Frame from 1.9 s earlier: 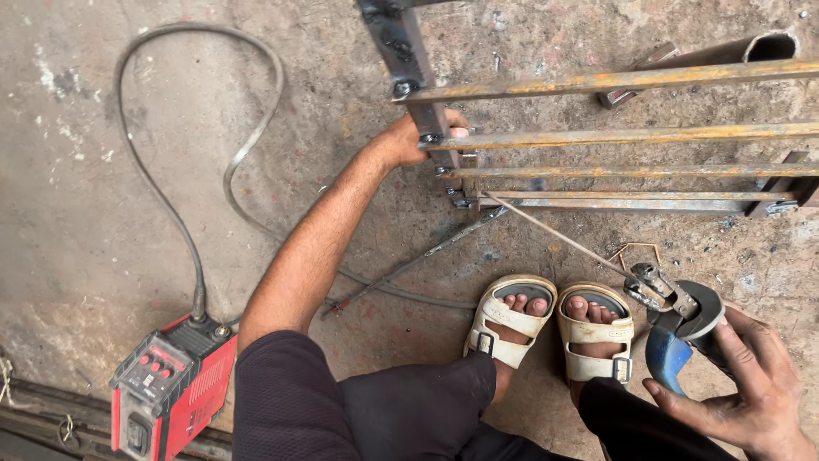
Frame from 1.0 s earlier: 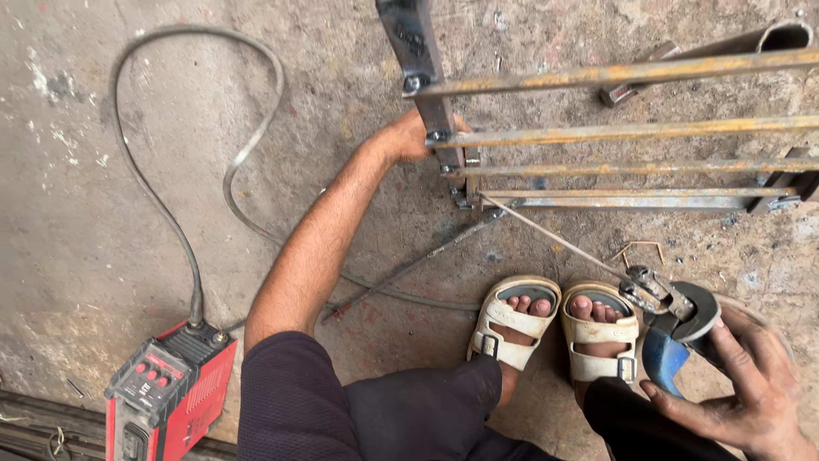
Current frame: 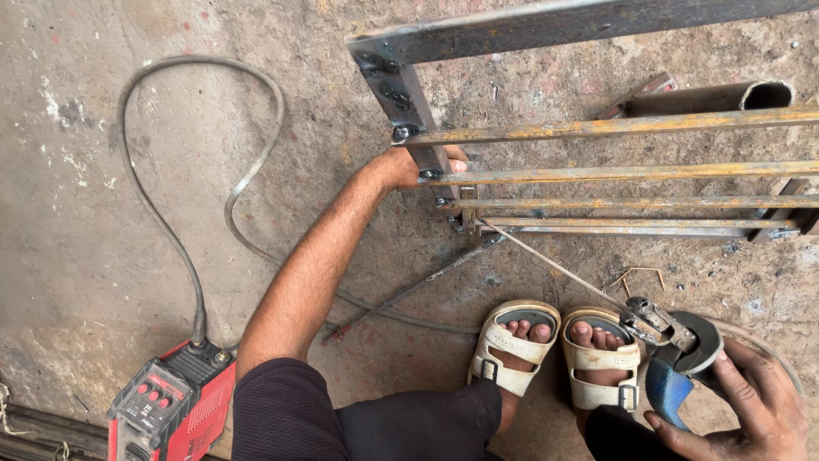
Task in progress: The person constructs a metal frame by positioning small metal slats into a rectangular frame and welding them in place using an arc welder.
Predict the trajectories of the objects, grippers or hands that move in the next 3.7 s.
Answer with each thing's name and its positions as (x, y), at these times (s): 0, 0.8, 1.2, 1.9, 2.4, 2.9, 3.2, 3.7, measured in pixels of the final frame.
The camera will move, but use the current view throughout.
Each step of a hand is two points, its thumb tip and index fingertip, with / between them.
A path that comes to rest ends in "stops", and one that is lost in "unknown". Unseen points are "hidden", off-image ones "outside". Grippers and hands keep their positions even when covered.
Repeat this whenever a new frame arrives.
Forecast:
blue and black electrode holder: (680, 353) (669, 356) (651, 356) (650, 354) (645, 356) (645, 356) (664, 364) (699, 371)
small metal slat: (468, 196) (474, 190) (475, 189) (477, 188) (478, 188) (482, 185) (483, 183) (478, 176)
left hand: (466, 167)/(464, 162) (453, 183)/(469, 166) (458, 178)/(471, 162) (463, 179)/(472, 163) (453, 185)/(475, 162) (459, 181)/(478, 157) (462, 174)/(477, 154) (457, 167)/(472, 150)
right hand: (656, 415)/(697, 343) (644, 410)/(695, 347) (630, 408)/(675, 346) (627, 401)/(668, 342) (628, 403)/(666, 344) (627, 402)/(664, 345) (641, 412)/(685, 359) (671, 417)/(726, 366)

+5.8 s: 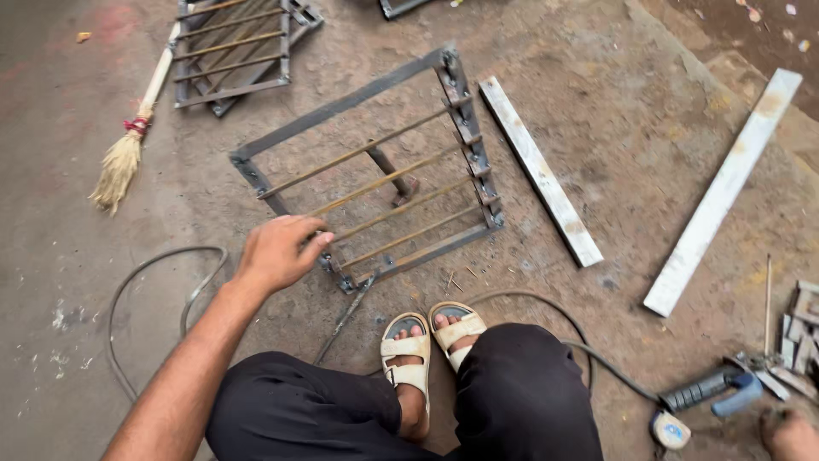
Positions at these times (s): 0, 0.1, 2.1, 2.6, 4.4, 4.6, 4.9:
blue and black electrode holder: (714, 387) (714, 387) (714, 387) (586, 256) (325, 244) (341, 250) (331, 247)
small metal slat: hidden hidden (267, 217) (262, 255) hidden hidden (228, 227)
left hand: (328, 237)/(322, 227) (327, 249)/(321, 240) (232, 186)/(247, 190) (251, 205)/(258, 199) unknown

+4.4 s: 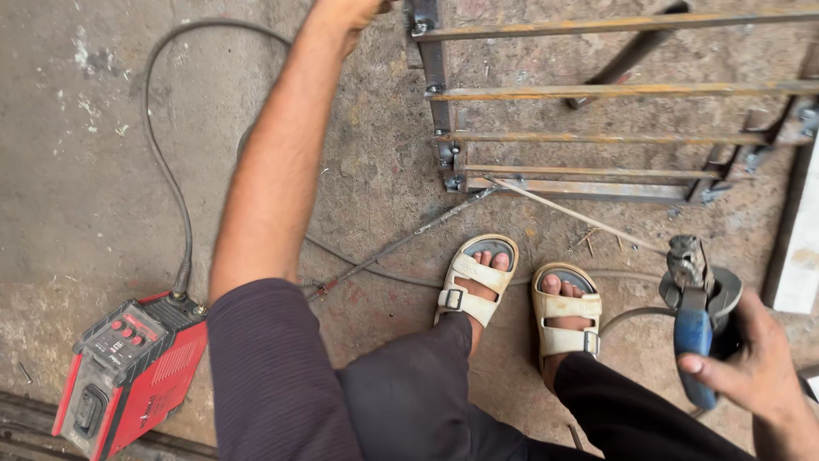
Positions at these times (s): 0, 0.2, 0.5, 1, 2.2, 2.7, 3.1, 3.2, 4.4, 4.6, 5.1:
blue and black electrode holder: (700, 314) (675, 313) (671, 306) (658, 296) (665, 298) (661, 295) (661, 298) (662, 293) (620, 263) (613, 258) (609, 260)
small metal slat: hidden hidden (482, 73) (451, 96) (443, 106) (444, 103) (445, 106) (444, 108) (458, 107) stops
right hand: (682, 356)/(713, 286) (654, 361)/(688, 294) (644, 353)/(677, 282) (634, 340)/(668, 276) (637, 341)/(659, 275) (628, 337)/(658, 271) (630, 342)/(662, 275) (628, 340)/(656, 272) (581, 307)/(650, 239) (577, 301)/(646, 239) (574, 304)/(644, 242)

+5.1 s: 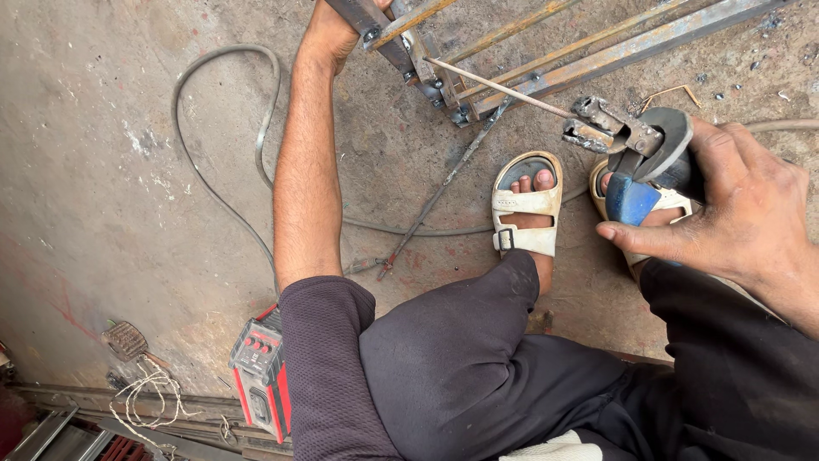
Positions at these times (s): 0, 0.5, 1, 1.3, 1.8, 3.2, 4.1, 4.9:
blue and black electrode holder: (648, 159) (648, 160) (653, 158) (658, 155) (629, 146) (609, 121) (615, 122) (793, 125)
small metal slat: (417, 51) (417, 54) (411, 56) (413, 56) (409, 55) (379, 25) (377, 30) (382, 65)
left hand: (388, 5)/(385, 10) (388, 5)/(383, 10) (388, 5)/(384, 9) (389, 4)/(385, 8) (392, 5)/(387, 5) outside outside outside
right hand: (617, 232)/(682, 123) (615, 232)/(686, 123) (620, 229)/(685, 124) (623, 227)/(683, 127) (597, 228)/(668, 107) (575, 205)/(621, 94) (581, 204)/(623, 92) (696, 196)/(785, 90)

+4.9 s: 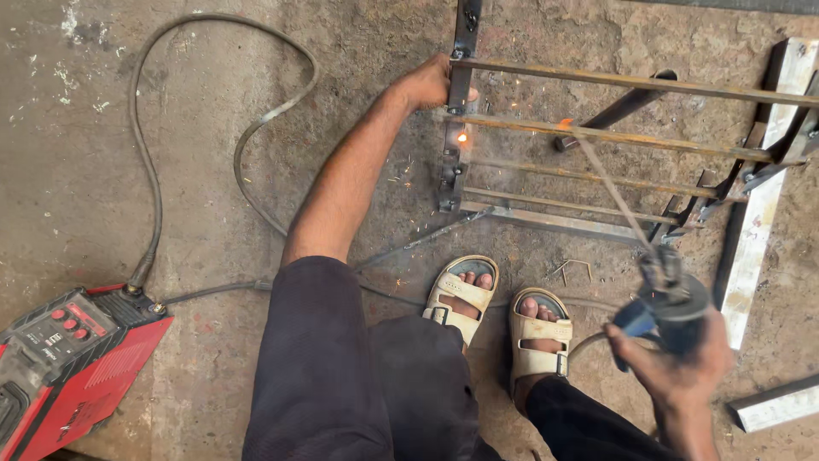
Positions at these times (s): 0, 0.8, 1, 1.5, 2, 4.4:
blue and black electrode holder: (665, 311) (755, 367) (735, 356) (804, 372) (750, 346) (750, 346)
small metal slat: (468, 128) (515, 109) stops
small metal slat: hidden (383, 10) hidden hidden hidden (479, 130)
left hand: (477, 96)/(469, 89) (401, 9)/(400, 7) outside outside (637, 149)/(630, 133) (493, 142)/(463, 152)
right hand: (612, 329)/(676, 290) (707, 353)/(766, 377) (690, 339)/(763, 361) outside/(809, 360) outside/(807, 406) unknown

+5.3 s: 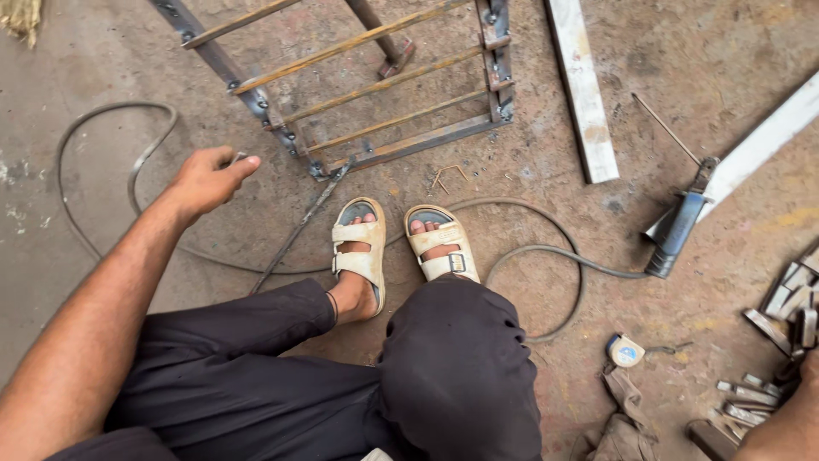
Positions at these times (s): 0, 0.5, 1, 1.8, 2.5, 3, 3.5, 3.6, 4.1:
blue and black electrode holder: (681, 222) (681, 222) (681, 222) (681, 222) (681, 222) (681, 222) (681, 222) (653, 200) (620, 176)
long silver metal bar: (581, 83) (581, 83) (581, 83) (581, 83) outside (755, 110) (805, 198) stops
bunch of small metal slats: hidden outside outside (586, 216) (558, 197) stops
small metal slat: (238, 159) (234, 154) (180, 116) (174, 178) (174, 143) (160, 132) (146, 121) (143, 118) (177, 148)
left hand: (254, 159)/(237, 179) (251, 158)/(240, 176) (206, 125)/(204, 135) (189, 152)/(197, 163) (192, 146)/(199, 152) unknown

